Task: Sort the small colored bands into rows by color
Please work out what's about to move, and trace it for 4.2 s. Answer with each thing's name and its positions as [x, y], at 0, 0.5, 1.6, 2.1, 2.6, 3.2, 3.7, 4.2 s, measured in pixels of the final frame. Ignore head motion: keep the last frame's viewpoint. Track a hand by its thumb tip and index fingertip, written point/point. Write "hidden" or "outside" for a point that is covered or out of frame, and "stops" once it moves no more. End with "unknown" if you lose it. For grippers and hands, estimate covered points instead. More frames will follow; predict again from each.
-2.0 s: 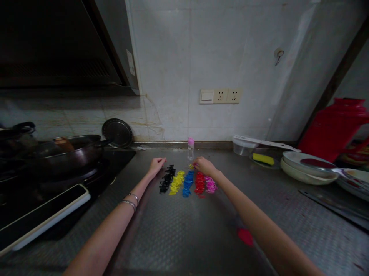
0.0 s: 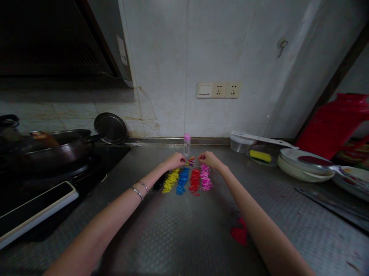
left hand: [184, 164]/[186, 164] [185, 164]/[186, 165] [164, 157]/[166, 158] [161, 156]/[163, 158] [160, 155]/[162, 157] [159, 156]/[162, 157] [159, 156]/[162, 157] [168, 156]/[169, 158]
right hand: [201, 161]/[198, 160] [199, 163]/[195, 163] [196, 165]/[195, 165] [191, 162]/[191, 162] [182, 164]/[180, 163] [194, 164]/[190, 161] [195, 164]/[189, 162] [191, 164]/[186, 161]

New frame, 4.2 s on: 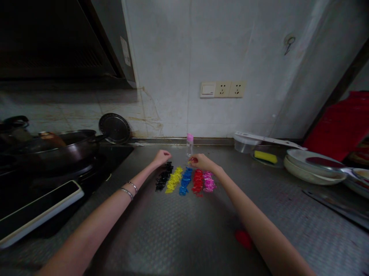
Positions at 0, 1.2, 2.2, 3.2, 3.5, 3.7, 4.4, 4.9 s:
left hand: [171, 156]/[172, 158] [179, 166]/[181, 167] [171, 154]/[171, 156] [195, 164]/[195, 163] [196, 164]/[195, 165] [198, 162]/[195, 163] [191, 148]/[190, 152] [161, 150]/[163, 155]
right hand: [194, 164]/[189, 162] [199, 164]/[197, 164] [209, 162]/[208, 163] [211, 161]/[208, 161] [211, 161]/[208, 161] [212, 160]/[209, 160] [214, 157]/[211, 157] [198, 163]/[198, 162]

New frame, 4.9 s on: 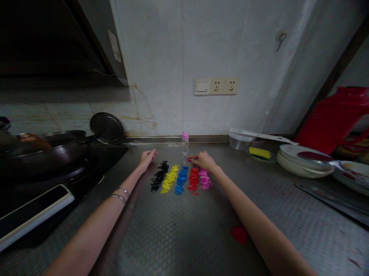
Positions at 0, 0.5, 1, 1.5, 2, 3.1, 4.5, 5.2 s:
small black band: hidden hidden [191, 155] [182, 151] [180, 159] [165, 162] [164, 162] hidden
small pink band: hidden hidden hidden hidden hidden hidden [194, 156] [206, 160]
left hand: [156, 150]/[158, 154] [156, 150]/[158, 155] [156, 151]/[158, 155] [179, 156]/[181, 153] [181, 159]/[181, 161] [164, 163]/[165, 164] [159, 162]/[161, 163] [163, 162]/[163, 164]
right hand: [194, 161]/[194, 160] [194, 158]/[193, 158] [193, 154]/[192, 155] [185, 150]/[183, 150] [191, 149]/[189, 149] [189, 165]/[188, 165] [196, 158]/[194, 158] [210, 163]/[206, 161]

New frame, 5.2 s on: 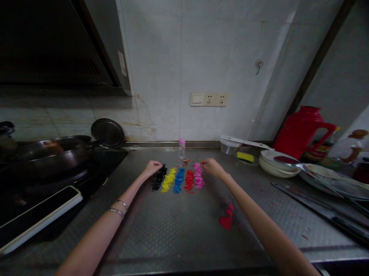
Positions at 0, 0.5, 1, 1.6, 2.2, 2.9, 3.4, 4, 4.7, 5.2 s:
small black band: hidden hidden hidden hidden [185, 162] [165, 162] stops
left hand: [163, 166]/[163, 167] [182, 166]/[183, 166] [184, 165]/[185, 167] [180, 164]/[181, 164] [158, 159]/[158, 163] [158, 159]/[158, 164] [162, 162]/[164, 163] [186, 163]/[188, 162] [189, 160]/[188, 162] [189, 163]/[191, 164]
right hand: [204, 166]/[201, 164] [209, 173]/[204, 173] [211, 175]/[207, 175] unknown

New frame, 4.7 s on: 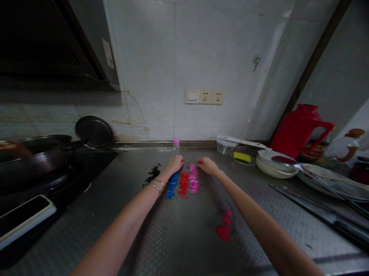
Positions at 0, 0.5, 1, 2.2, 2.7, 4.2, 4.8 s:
small black band: hidden [185, 164] [177, 167] [159, 165] stops
small red band: hidden hidden hidden hidden hidden [179, 162] [187, 162]
left hand: [183, 162]/[183, 163] [183, 165]/[185, 165] [175, 169]/[177, 168] [158, 165]/[159, 166] [155, 165]/[156, 166] [178, 163]/[178, 163] [188, 163]/[187, 163]
right hand: [200, 164]/[197, 164] [200, 165]/[197, 165] [187, 161]/[186, 159] [187, 162]/[185, 159] [178, 163]/[174, 160] [197, 164]/[193, 163] [197, 162]/[193, 160]

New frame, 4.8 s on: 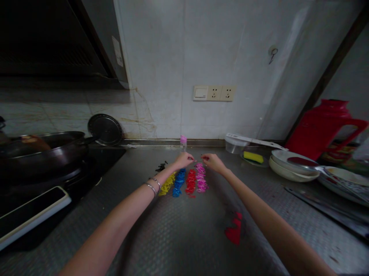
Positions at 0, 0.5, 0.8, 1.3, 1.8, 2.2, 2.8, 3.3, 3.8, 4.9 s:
small yellow band: hidden hidden [186, 161] [186, 161] [186, 161] [186, 161] [187, 160] [187, 161] [178, 161] hidden
left hand: [195, 161]/[195, 161] [195, 161]/[197, 158] [184, 160]/[185, 159] [182, 160]/[182, 161] [184, 162]/[185, 162] [186, 162]/[186, 163] [185, 164]/[186, 163] [187, 162]/[187, 162] [175, 161]/[176, 161] [156, 160]/[158, 161]
right hand: [204, 160]/[201, 158] [208, 162]/[204, 160] [198, 161]/[196, 160] [193, 160]/[192, 160] [197, 159]/[197, 160] [199, 161]/[198, 160] [194, 159]/[191, 152] [205, 162]/[199, 157] [198, 159]/[193, 158] [186, 161]/[184, 161]

